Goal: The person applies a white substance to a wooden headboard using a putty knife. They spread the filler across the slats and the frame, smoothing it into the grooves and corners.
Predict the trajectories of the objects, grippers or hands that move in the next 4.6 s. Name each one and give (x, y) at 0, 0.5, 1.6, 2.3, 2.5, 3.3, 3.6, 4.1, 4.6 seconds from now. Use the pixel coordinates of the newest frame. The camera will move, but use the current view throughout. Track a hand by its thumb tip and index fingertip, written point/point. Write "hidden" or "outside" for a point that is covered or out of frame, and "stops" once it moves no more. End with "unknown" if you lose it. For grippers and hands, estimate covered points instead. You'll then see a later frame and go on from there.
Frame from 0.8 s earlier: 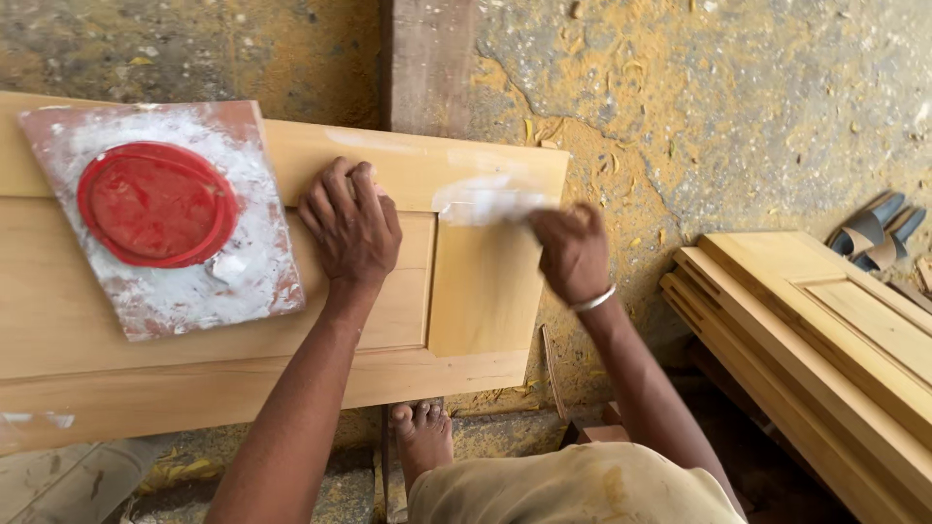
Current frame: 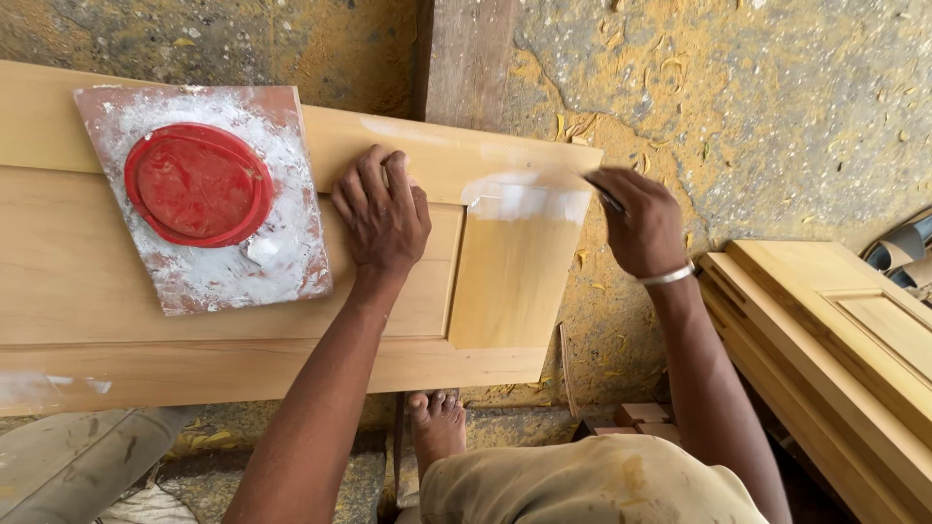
metal putty knife: (603, 192) (531, 182) (537, 204) (458, 175) (490, 178) (474, 220) (528, 229) (604, 223) (559, 214)
left hand: (407, 184)/(396, 157) (405, 188)/(393, 161) (405, 190)/(386, 165) (402, 188)/(384, 163) (401, 189)/(382, 164) (400, 194)/(382, 169) (395, 191)/(379, 167) (400, 198)/(381, 172) (446, 238)/(433, 207)
right hand: (599, 193)/(586, 183) (532, 171)/(525, 177) (565, 218)/(531, 216) (466, 161)/(448, 167) (499, 174)/(485, 177) (480, 211)/(459, 212) (546, 233)/(522, 234) (597, 223)/(584, 220) (561, 217)/(559, 202)

